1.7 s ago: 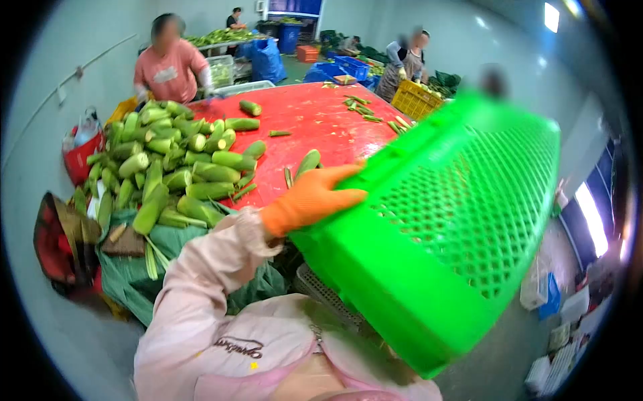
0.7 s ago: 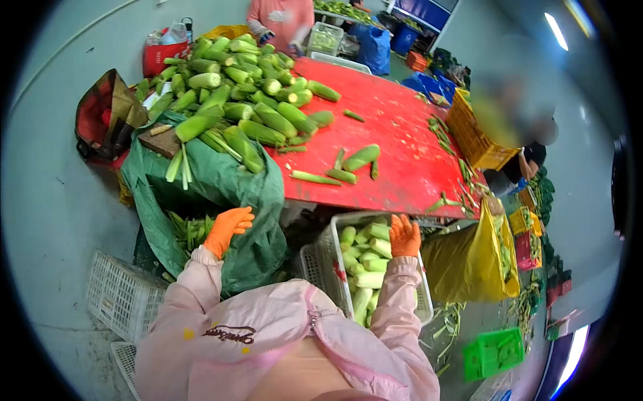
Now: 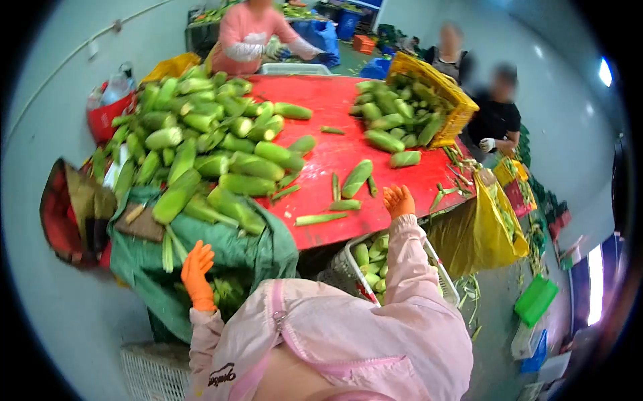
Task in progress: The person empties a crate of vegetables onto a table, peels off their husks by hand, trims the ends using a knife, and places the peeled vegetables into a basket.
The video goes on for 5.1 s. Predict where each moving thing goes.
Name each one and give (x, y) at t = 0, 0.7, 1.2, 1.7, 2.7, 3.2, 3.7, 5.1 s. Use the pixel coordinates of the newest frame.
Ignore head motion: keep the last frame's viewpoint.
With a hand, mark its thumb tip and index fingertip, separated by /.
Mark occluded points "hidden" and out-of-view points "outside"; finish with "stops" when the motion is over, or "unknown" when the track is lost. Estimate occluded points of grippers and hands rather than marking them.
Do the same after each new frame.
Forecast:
yellow plastic crate: (432, 98) (432, 98) (344, 72) (296, 33) (225, 47) (188, 71) (184, 89) (307, 53)
left hand: (194, 250)/(201, 242) (301, 75)/(295, 56) (326, 72)/(319, 61) (290, 104)/(290, 103) (208, 143)/(200, 131) (183, 151)/(177, 143) (163, 172)/(167, 160) (182, 114)/(189, 104)
right hand: (406, 186)/(394, 185) (410, 104)/(406, 103) (401, 77)/(395, 77) (352, 45)/(353, 43) (155, 70)/(153, 36) (272, 73)/(271, 73) (253, 75)/(251, 84) (347, 113)/(339, 103)

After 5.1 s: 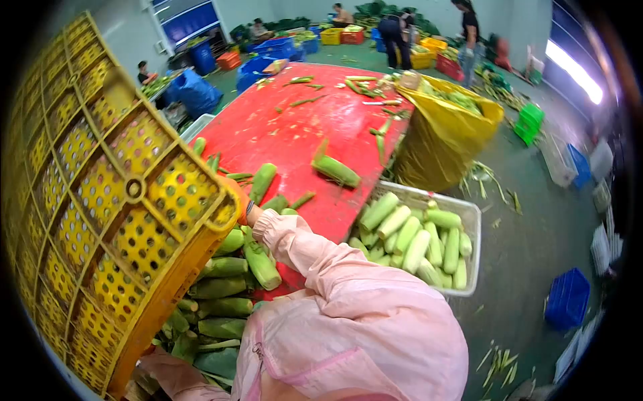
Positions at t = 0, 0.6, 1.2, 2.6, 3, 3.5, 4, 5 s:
yellow plastic crate: (116, 211) (434, 224) (559, 88) (490, 90) stops
left hand: (118, 307)/(116, 292) (265, 320)/(276, 295) (514, 222)/(515, 197) (276, 364)/(275, 354) (238, 340)/(234, 329) (217, 282)/(217, 272) (205, 262)/(206, 254) (199, 241)/(201, 234)
right hand: (210, 188)/(199, 184) (442, 277)/(428, 272) (562, 151)/(548, 138) (338, 301)/(334, 297) (329, 194)/(321, 198) (321, 157)/(313, 163) (322, 128)/(315, 131) (346, 115)/(339, 115)

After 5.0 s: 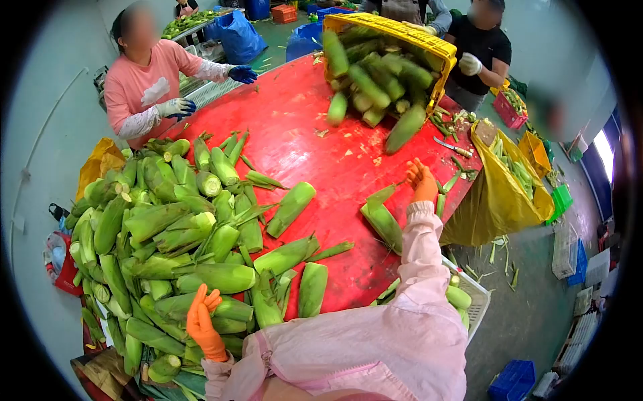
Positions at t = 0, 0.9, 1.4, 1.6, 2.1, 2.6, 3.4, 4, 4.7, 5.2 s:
yellow plastic crate: (390, 62) (307, 91) (286, 88) (248, 100) (221, 127) (245, 117) (165, 174) (246, 119) (190, 137) (255, 276)
left hand: (200, 303)/(203, 288) (209, 193)/(203, 168) (212, 194)/(226, 180) (248, 172)/(268, 156) (228, 210)/(238, 192) (249, 222)/(241, 203) (200, 295)/(182, 284) (167, 258)/(178, 238) (196, 262)/(173, 249) (191, 303)/(162, 292)
right hand: (426, 166)/(416, 160) (400, 78)/(389, 79) (375, 60)/(361, 57) (356, 55)/(345, 52) (321, 67)/(299, 65) (307, 81)/(298, 72) (122, 313)/(76, 262) (423, 151)/(435, 129) (421, 184)/(383, 73) unknown

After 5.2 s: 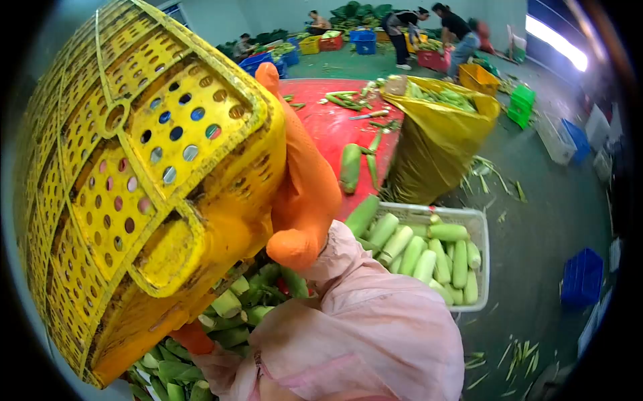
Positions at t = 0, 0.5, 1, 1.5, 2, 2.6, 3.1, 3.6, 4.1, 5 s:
yellow plastic crate: (151, 190) (390, 354) (597, 271) (606, 136) (509, 124) stops
green ear of corn: hidden hidden hidden hidden (359, 264) (359, 264) (359, 265) (373, 254) (266, 201) (266, 201)
green ear of corn: hidden hidden hidden hidden hidden hidden hidden (349, 269) (365, 263) (318, 204)
left hand: (185, 306)/(163, 302) (220, 352)/(203, 334) (498, 276)/(485, 244) (569, 214)/(566, 194) (360, 382)/(363, 369) outside/(339, 400) (301, 397)/(306, 390) (286, 340)/(292, 333) (281, 351)/(284, 344) (264, 300)/(267, 290)

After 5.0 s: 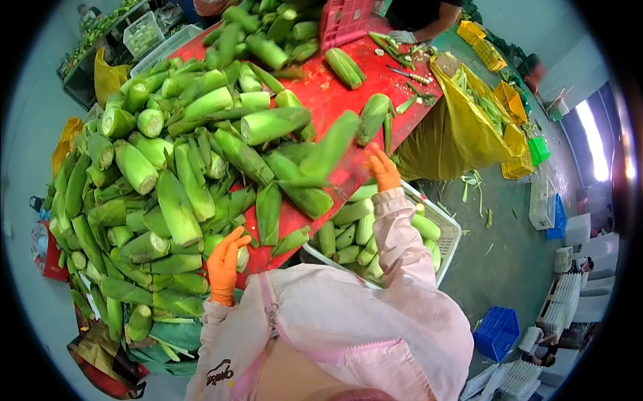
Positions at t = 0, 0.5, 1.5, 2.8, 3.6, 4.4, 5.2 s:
pink plastic crate: (347, 20) (347, 20) outside (153, 6) (157, 44) (157, 44) hidden
left hand: (233, 244)/(238, 231) (216, 244)/(219, 232) (151, 187)/(154, 167) (134, 185)/(140, 170) (138, 261)/(137, 245) (211, 337)/(205, 326) (238, 372)/(231, 364)
right hand: (378, 157)/(378, 149) (381, 167)/(397, 162) (264, 6)/outside outside (340, 104)/(340, 98) (267, 184)/(273, 160) (215, 311)/(202, 297)

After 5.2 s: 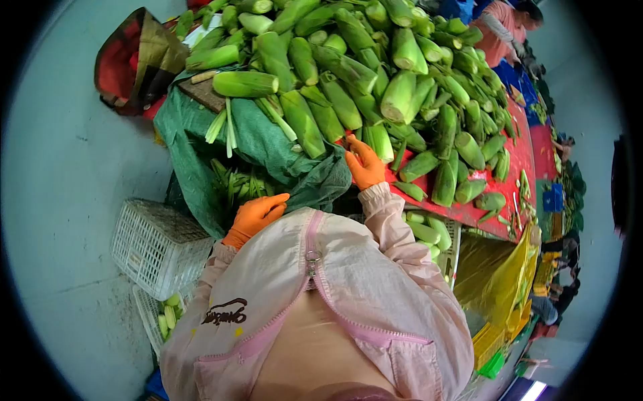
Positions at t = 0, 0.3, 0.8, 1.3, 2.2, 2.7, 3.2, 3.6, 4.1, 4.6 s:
green ear of corn: (347, 68) (347, 68) (347, 68) (341, 64) (219, 231) (225, 241) (243, 235) (288, 226) (274, 225) (254, 224)
green woven sack: (246, 165) (246, 165) (246, 165) (246, 165) (246, 165) (258, 186) (263, 186) (268, 191) (267, 200) (251, 183)
left hand: (283, 209)/(286, 197) (278, 214)/(279, 201) (265, 227)/(260, 217) (309, 189)/(310, 177) (197, 227)/(218, 213) (214, 233)/(229, 233) (237, 222)/(247, 225) (287, 234)/(281, 231) (267, 242)/(270, 244) (246, 209)/(266, 210)
right hand: (348, 156)/(352, 139) (311, 132)/(311, 113) (313, 77)/(319, 57) (352, 83)/(362, 57) (239, 218)/(231, 214) (321, 243)/(321, 236) (349, 262)/(349, 257) (352, 267)/(355, 260) (338, 263)/(341, 258) (276, 264)/(270, 229)

